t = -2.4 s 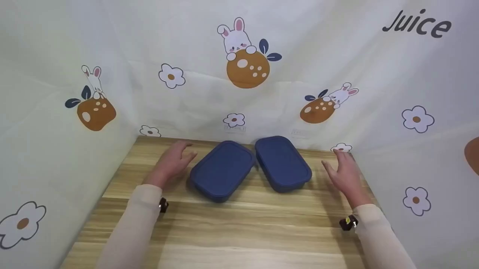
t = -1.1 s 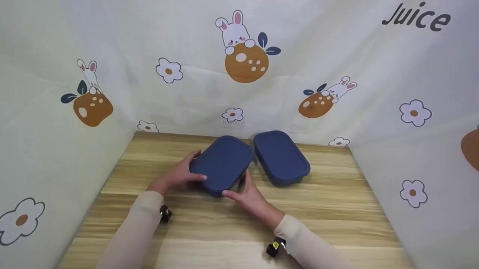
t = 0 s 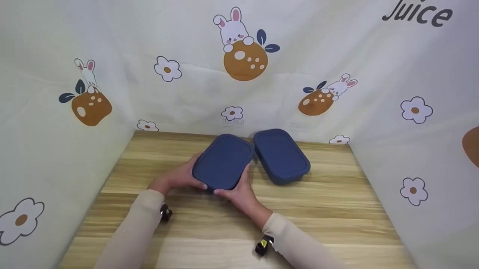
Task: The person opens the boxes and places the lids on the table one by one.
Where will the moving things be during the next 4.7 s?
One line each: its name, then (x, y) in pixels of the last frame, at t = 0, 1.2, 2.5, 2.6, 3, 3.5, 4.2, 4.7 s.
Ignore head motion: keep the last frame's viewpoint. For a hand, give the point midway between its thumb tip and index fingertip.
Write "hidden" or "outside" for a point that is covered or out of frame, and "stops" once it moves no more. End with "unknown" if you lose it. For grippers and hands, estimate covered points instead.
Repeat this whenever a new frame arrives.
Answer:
blue rectangular box: (223, 167) (228, 165) (239, 175) (239, 175) (238, 180) (239, 183) stops
blue box lid: (223, 162) (228, 159) (239, 171) (239, 171) (238, 175) (239, 179) stops
left hand: (203, 171) (213, 172) (224, 188) (223, 188) (223, 193) stops
right hand: (230, 176) (239, 175) (256, 188) (255, 188) (254, 191) (254, 194) stops

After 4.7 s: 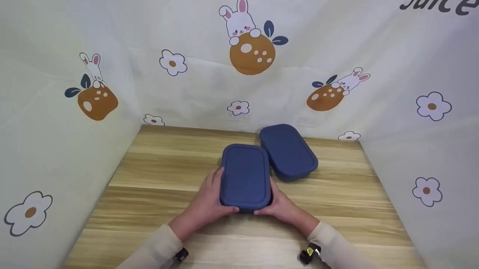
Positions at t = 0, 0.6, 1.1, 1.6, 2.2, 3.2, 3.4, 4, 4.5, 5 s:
left hand: (229, 191) (251, 210) (252, 211) (251, 209) (252, 209) (246, 208) (246, 208) (248, 208) (248, 205) (248, 198)

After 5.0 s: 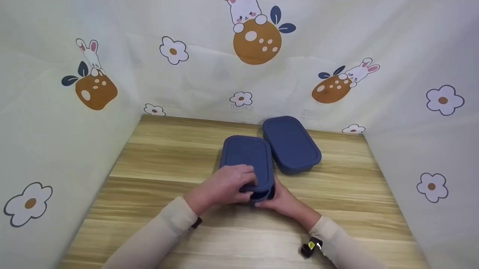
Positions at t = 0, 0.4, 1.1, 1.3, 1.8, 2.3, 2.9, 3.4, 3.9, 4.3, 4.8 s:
blue box lid: (247, 162) (247, 160) (246, 155) (246, 155) (246, 151) (244, 148) (243, 145) (241, 140) (235, 135) (231, 125) (212, 115)
left hand: (250, 192) (248, 187) (248, 175) (248, 174) (245, 168) (241, 163) (237, 155) (232, 147) (223, 139) (211, 130) (186, 118)

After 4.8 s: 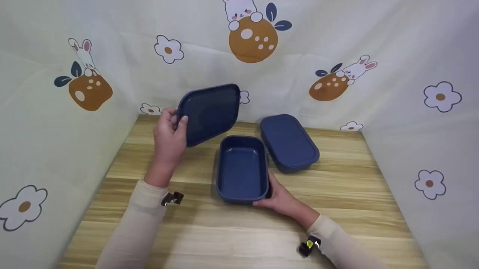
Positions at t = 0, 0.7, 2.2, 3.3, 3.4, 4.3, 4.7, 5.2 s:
blue box lid: (208, 114) (195, 111) (161, 109) (170, 120) (170, 120) (174, 123) stops
left hand: (182, 117) (168, 119) (146, 120) (156, 127) (156, 128) (159, 131) stops

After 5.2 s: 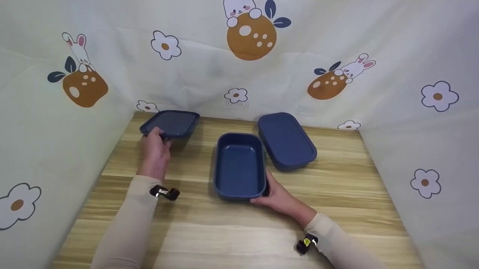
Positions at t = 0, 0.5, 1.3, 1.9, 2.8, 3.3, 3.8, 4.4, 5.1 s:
blue box lid: (170, 124) (171, 127) (171, 130) (172, 133) (174, 135) (176, 138) stops
left hand: (155, 131) (157, 133) (157, 138) (156, 140) (147, 145) (145, 147) (148, 143) (179, 141) (216, 168)

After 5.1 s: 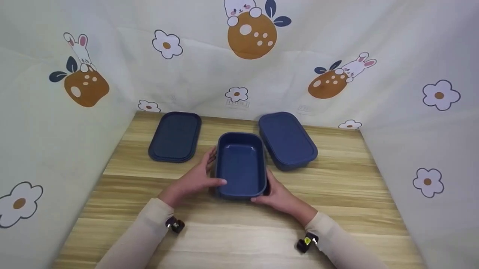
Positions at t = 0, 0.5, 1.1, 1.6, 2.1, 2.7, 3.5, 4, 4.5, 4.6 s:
blue rectangular box: (241, 166) (241, 166) (241, 166) (241, 166) (241, 165) (241, 159) (232, 143) (225, 134) (219, 127) (218, 125)
left hand: (216, 166) (216, 169) (219, 173) (220, 176) (222, 175) (222, 168) (213, 152) (204, 143) (199, 136) (198, 135)
right hand: (253, 183) (254, 183) (257, 179) (256, 179) (255, 179) (254, 173) (246, 157) (238, 147) (232, 139) (230, 137)

